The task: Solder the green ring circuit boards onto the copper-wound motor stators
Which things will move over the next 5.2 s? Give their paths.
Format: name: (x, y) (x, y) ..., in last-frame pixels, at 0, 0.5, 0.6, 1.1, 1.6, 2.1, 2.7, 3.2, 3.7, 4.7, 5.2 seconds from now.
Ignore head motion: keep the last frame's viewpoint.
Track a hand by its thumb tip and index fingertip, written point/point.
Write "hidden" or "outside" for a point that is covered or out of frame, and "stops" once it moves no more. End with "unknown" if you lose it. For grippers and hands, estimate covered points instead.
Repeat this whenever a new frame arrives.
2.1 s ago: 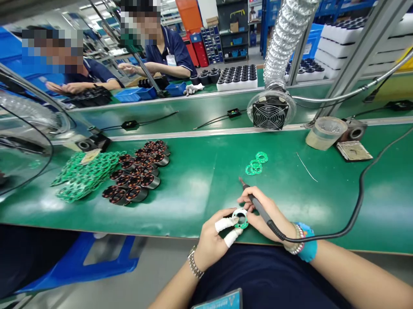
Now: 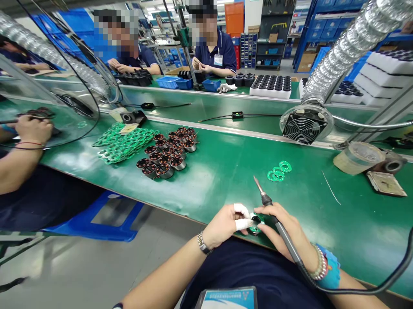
soldering iron: (280, 227) (270, 227) (274, 227) (279, 230) (302, 245) (310, 252) (312, 253) (312, 253) (285, 228) (275, 229) (271, 228)
left hand: (258, 224)/(250, 222) (253, 224)/(248, 224) (251, 223)/(247, 223) (248, 225)/(246, 227) (244, 225)/(248, 229) (243, 226)/(245, 230) (242, 226)/(242, 231) (240, 225)/(243, 230) (238, 225)/(242, 230) (245, 227)/(249, 223) (254, 227)/(248, 224)
right hand: (261, 225)/(256, 213) (258, 222)/(252, 218) (259, 224)/(254, 214) (262, 226)/(257, 213) (278, 234)/(269, 223) (286, 242)/(275, 237) (288, 244)/(276, 238) (288, 243)/(278, 238) (269, 230)/(259, 218) (257, 228)/(258, 212) (257, 221)/(250, 215)

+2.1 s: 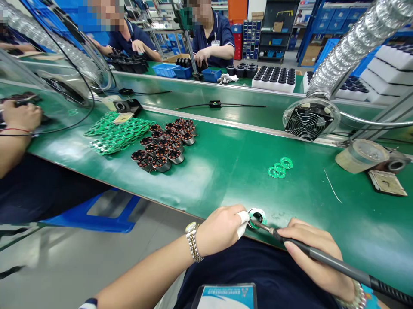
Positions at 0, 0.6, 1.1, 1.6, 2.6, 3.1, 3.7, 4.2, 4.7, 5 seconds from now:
soldering iron: (313, 252) (315, 254) (316, 253) (287, 227) (276, 226) (272, 226) (272, 227) (305, 238) (315, 245) (313, 245)
left hand: (243, 223)/(244, 227) (242, 222)/(242, 228) (240, 222)/(242, 227) (238, 222)/(242, 226) (245, 224)/(249, 220) (255, 224)/(248, 221) (253, 220)/(249, 219) (253, 218)/(248, 219) (253, 221)/(248, 221) (253, 222)/(247, 221)
right hand: (288, 241)/(277, 236) (290, 243)/(278, 237) (290, 242)/(280, 237) (270, 228)/(260, 215) (257, 225)/(258, 210) (257, 218)/(251, 212) (257, 217)/(251, 207) (280, 229)/(274, 218) (288, 234)/(280, 230) (287, 235)/(277, 232)

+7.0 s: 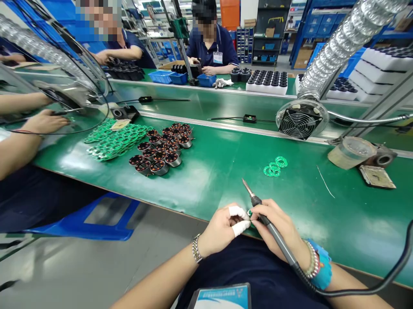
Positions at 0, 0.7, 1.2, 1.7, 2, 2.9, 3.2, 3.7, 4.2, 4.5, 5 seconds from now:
soldering iron: (272, 228) (303, 246) (311, 246) (312, 251) (353, 223) (282, 224) (282, 225) (281, 225) (279, 224) (278, 226) (278, 231)
left hand: (250, 224)/(248, 225) (250, 223)/(246, 225) (249, 223)/(245, 225) (248, 223)/(245, 224) (250, 224)/(246, 227) (253, 215)/(248, 218) (249, 216)/(247, 213) (245, 216)/(247, 222) (245, 216)/(247, 219) (245, 218)/(249, 218) (246, 230)/(256, 222)
right hand: (257, 221)/(250, 215) (280, 235)/(272, 225) (285, 237)/(275, 234) (289, 243)/(278, 238) (327, 208)/(321, 200) (260, 222)/(259, 205) (260, 222)/(258, 206) (259, 222)/(258, 206) (260, 222)/(258, 206) (260, 221)/(257, 207) (263, 227)/(263, 212)

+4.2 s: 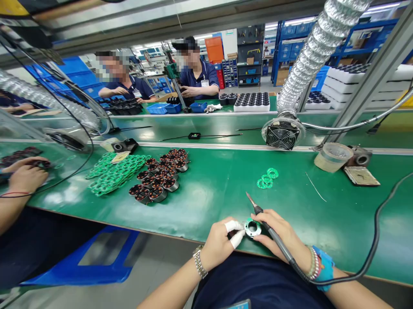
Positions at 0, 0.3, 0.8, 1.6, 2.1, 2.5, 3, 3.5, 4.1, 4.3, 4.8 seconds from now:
left hand: (242, 231)/(245, 234) (243, 234)/(247, 233) (245, 246)/(253, 236) (243, 233)/(246, 235) (242, 249)/(252, 233) (246, 233)/(245, 233) (249, 227)/(247, 222) (247, 231)/(249, 238) (247, 229)/(246, 236) (249, 229)/(247, 232) (249, 230)/(249, 230)
right hand: (257, 235)/(253, 219) (257, 234)/(252, 220) (260, 241)/(257, 224) stops

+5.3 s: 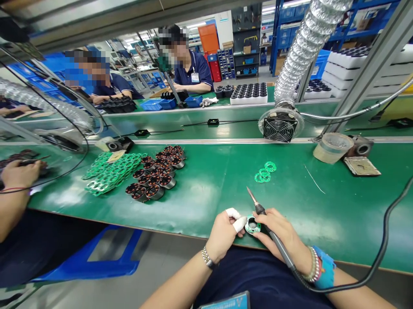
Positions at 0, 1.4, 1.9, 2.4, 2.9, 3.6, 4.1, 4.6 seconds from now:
soldering iron: (273, 235) (271, 238) (279, 230) (309, 188) (303, 183) (293, 193) (287, 199) (283, 207)
motor stator with green ring board on top: (252, 224) (252, 221) (252, 220) (241, 156) (240, 125) (204, 132) stops
copper-wound motor stator: hidden hidden hidden hidden hidden hidden (159, 182) (230, 206)
green ring circuit board: hidden hidden hidden hidden hidden (285, 184) (275, 192) hidden
green ring circuit board: (270, 167) (270, 167) (270, 167) (270, 167) (270, 167) (286, 180) stops
left hand: (249, 218)/(243, 223) (248, 223)/(242, 224) (251, 237)/(242, 206) (245, 172)/(242, 164) (245, 130)/(237, 125) (259, 186)/(259, 171) (169, 185)/(166, 178) (226, 216)/(227, 198)
right hand: (257, 233)/(253, 223) (256, 231)/(252, 225) (260, 230)/(257, 215) (292, 185)/(293, 175) (291, 187)/(292, 177) (287, 186)/(286, 175) (276, 201)/(273, 186) unknown

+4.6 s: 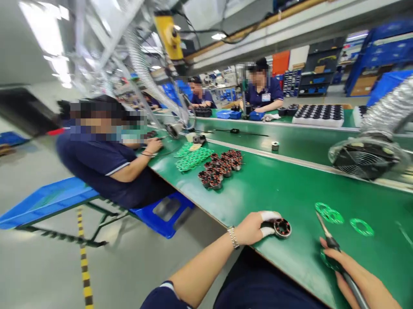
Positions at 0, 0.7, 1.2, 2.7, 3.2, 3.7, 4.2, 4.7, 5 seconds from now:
soldering iron: (356, 263) (346, 276) (348, 270) outside outside outside outside outside outside
copper-wound motor stator: (281, 227) (304, 252) (305, 258) (305, 247) stops
left hand: (276, 235)/(280, 218) (308, 278)/(305, 239) (307, 277)/(307, 248) (307, 261)/(312, 240) (307, 258)/(314, 241) stops

